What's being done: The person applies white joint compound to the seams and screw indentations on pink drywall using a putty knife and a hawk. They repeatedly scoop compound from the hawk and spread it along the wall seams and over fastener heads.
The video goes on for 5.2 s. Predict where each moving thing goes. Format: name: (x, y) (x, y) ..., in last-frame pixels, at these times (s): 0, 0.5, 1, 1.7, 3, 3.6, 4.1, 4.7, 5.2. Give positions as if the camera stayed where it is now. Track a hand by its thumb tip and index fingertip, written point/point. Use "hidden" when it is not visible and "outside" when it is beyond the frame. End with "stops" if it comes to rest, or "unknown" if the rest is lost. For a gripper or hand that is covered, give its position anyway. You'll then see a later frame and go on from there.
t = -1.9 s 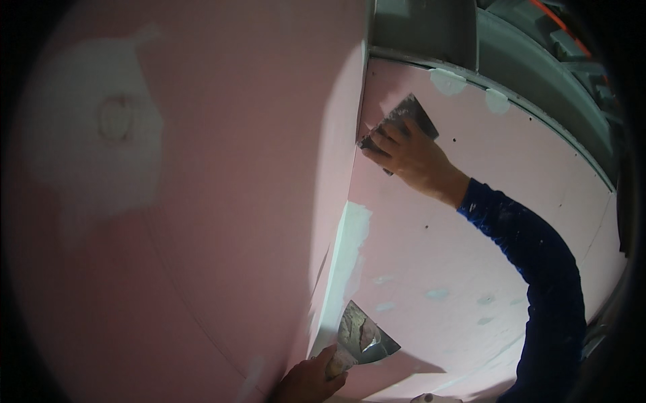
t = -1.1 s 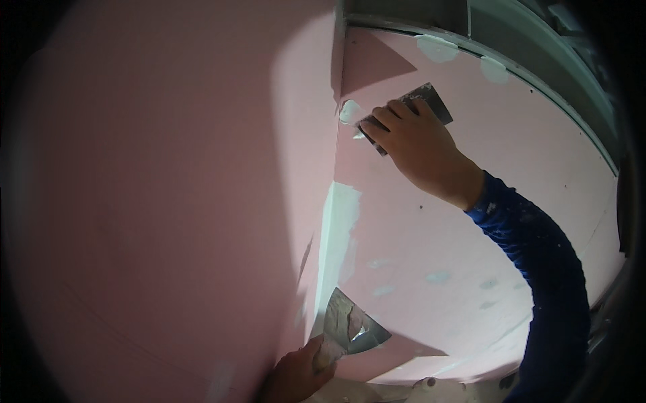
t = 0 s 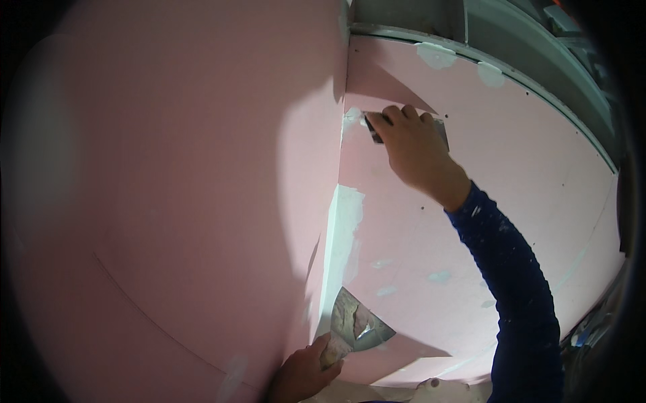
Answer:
rectangular dark metal scraper: (406, 129) (388, 122) (380, 169) (389, 65) (385, 92) (371, 200) (390, 56) (385, 131) (384, 51)
left hand: (338, 361)/(330, 336) (339, 358)/(335, 340) (344, 366)/(328, 337) (343, 363)/(328, 338) (340, 364)/(331, 339) (338, 365)/(328, 344) (336, 358)/(330, 341) (327, 352)/(327, 345) (327, 351)/(325, 344)
right hand: (387, 140)/(378, 120) (367, 126)/(361, 114) (355, 168)/(354, 154) (358, 70)/(360, 60) (364, 92)/(362, 82) (349, 209)/(349, 188) (368, 66)/(366, 54) (364, 141)/(360, 119) (364, 61)/(359, 37)

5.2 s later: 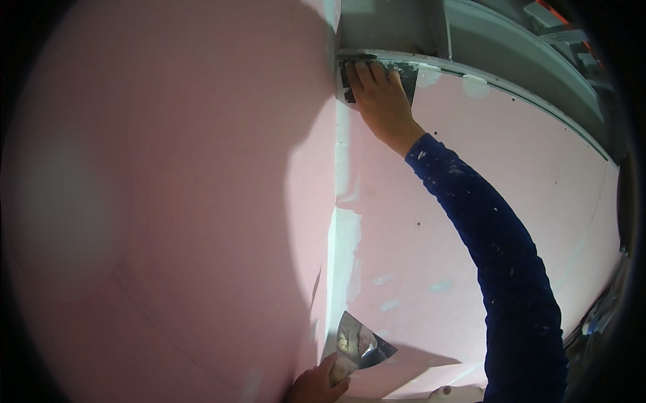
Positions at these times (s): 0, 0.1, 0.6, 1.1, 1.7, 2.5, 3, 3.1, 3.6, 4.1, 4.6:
rectangular dark metal scraper: (380, 83) (380, 80) (385, 99) (375, 97) (374, 72) (363, 194) (366, 247) (371, 260) (377, 345) outside outside
wide putty knife with handle: (357, 347) (357, 349) (357, 344) (354, 344) (352, 343) (351, 344) (348, 343) (351, 340) (340, 344) (287, 337) outside
left hand: (337, 372)/(335, 365) (339, 374)/(336, 367) (340, 371)/(336, 361) (341, 372)/(335, 361) (341, 373)/(333, 355) (339, 379)/(327, 354) (340, 377)/(322, 352) (343, 375)/(326, 350) (330, 381)/(322, 356) (281, 364)/(282, 350) outside
right hand: (360, 94)/(355, 70) (361, 90)/(357, 72) (363, 107)/(361, 89) (349, 100)/(347, 88) (350, 79)/(346, 66) (340, 202)/(340, 187) (358, 258)/(349, 240) (387, 276)/(369, 255) (383, 369)/(362, 346) outside outside

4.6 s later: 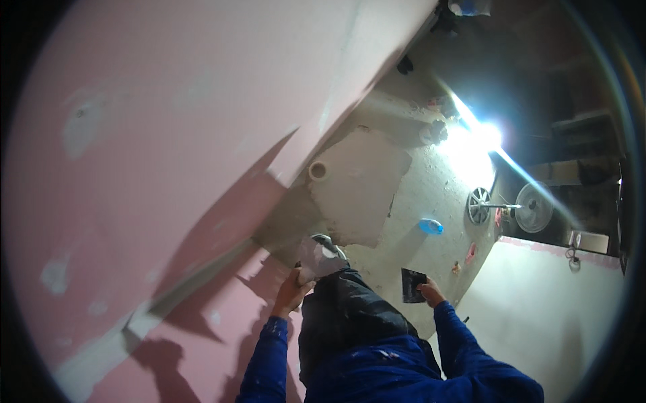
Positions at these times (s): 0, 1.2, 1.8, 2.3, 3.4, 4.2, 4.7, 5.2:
rectangular dark metal scraper: (413, 285) (385, 262) (200, 383) hidden hidden hidden hidden hidden
roll of white mesh tape: hidden (318, 228) (174, 382) hidden (95, 375) (75, 370) stops
left hand: (312, 284)/(303, 271) (320, 250)/(316, 236) (195, 384)/(173, 380) unknown
right hand: (417, 288)/(414, 280) (374, 231)/(358, 241) (145, 377)/(141, 364) unknown

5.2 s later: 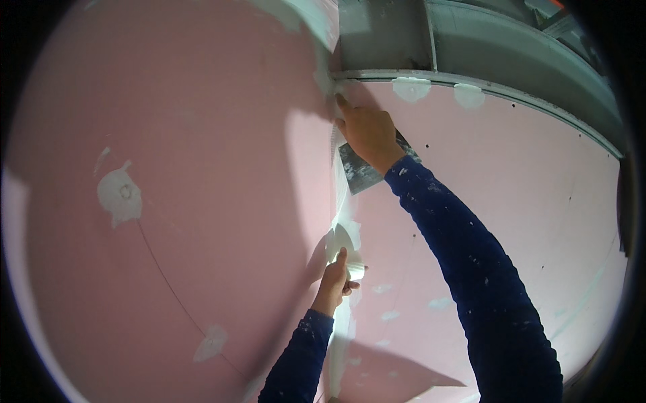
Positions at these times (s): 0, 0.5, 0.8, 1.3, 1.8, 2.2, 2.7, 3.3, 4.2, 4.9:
rectangular dark metal scraper: (371, 163) (379, 185) (381, 185) (381, 186) (383, 187) (381, 232) (437, 322) (431, 272) (355, 206) (353, 211)
roll of white mesh tape: (350, 268) (352, 269) (353, 274) (348, 284) (351, 275) (352, 275) (351, 269) (362, 266) (374, 267) (381, 271)
left hand: (344, 249)/(357, 260) (342, 252)/(355, 261) (351, 262)/(353, 273) (341, 276)/(344, 285) (343, 266)/(349, 271) (345, 265)/(349, 270) (351, 264)/(355, 267) (342, 261)/(358, 265) (354, 262)/(362, 267) (360, 262)/(369, 270)
right hand: (339, 120)/(339, 96) (347, 144)/(341, 118) (342, 157)/(340, 125) (342, 158)/(339, 123) (344, 156)/(338, 125) (347, 200)/(340, 185) (415, 293)/(415, 306) (437, 271)/(430, 262) (355, 217)/(349, 214) (350, 222)/(349, 220)

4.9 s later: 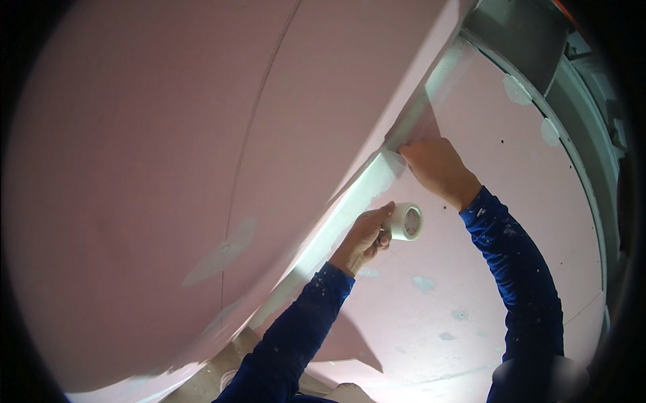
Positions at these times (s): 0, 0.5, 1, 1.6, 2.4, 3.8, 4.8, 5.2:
rectangular dark metal scraper: (418, 150) (411, 152) (403, 159) (405, 172) outside (353, 308) (366, 202) (369, 206)
roll of white mesh tape: (405, 222) (402, 222) (388, 220) (339, 348) (335, 384) (472, 94) (420, 80) (420, 77)
left hand: (390, 203)/(392, 215) (386, 202)/(391, 218) (376, 199)/(382, 219) (343, 341)/(341, 339) (331, 387)/(329, 384) (469, 108)/(466, 102) (413, 103)/(418, 102) (415, 102)/(414, 99)
right hand: (409, 158)/(408, 156) (404, 160)/(405, 159) (405, 165)/(406, 166) (405, 181)/(406, 177) (338, 395)/(331, 392) (357, 278)/(350, 276) (385, 162)/(384, 162) (396, 158)/(384, 163)

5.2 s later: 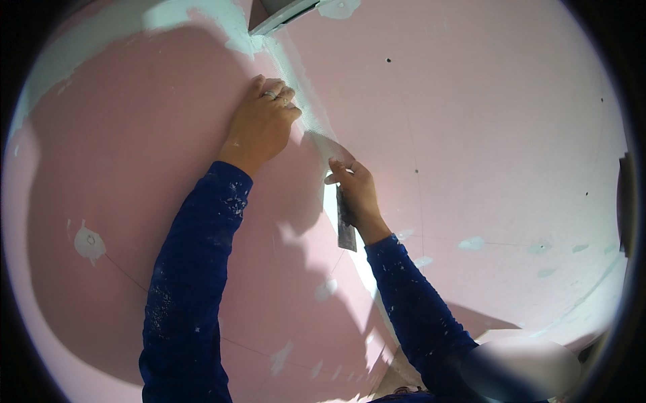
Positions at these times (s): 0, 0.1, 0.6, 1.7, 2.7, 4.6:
rectangular dark metal scraper: (346, 216) (344, 218) (329, 215) (343, 225) (313, 212) hidden
roll of white mesh tape: (273, 94) (273, 94) (274, 92) (277, 91) (277, 97) (240, 23)
left hand: (288, 115)/(293, 108) (288, 116)/(293, 108) (290, 114)/(295, 109) (291, 111)/(297, 101) (293, 128)/(299, 120) (257, 32)/(253, 21)
right hand: (333, 161)/(334, 170) (331, 162)/(330, 172) (331, 167)/(331, 177) (330, 176)/(324, 182) (333, 168)/(331, 173) unknown

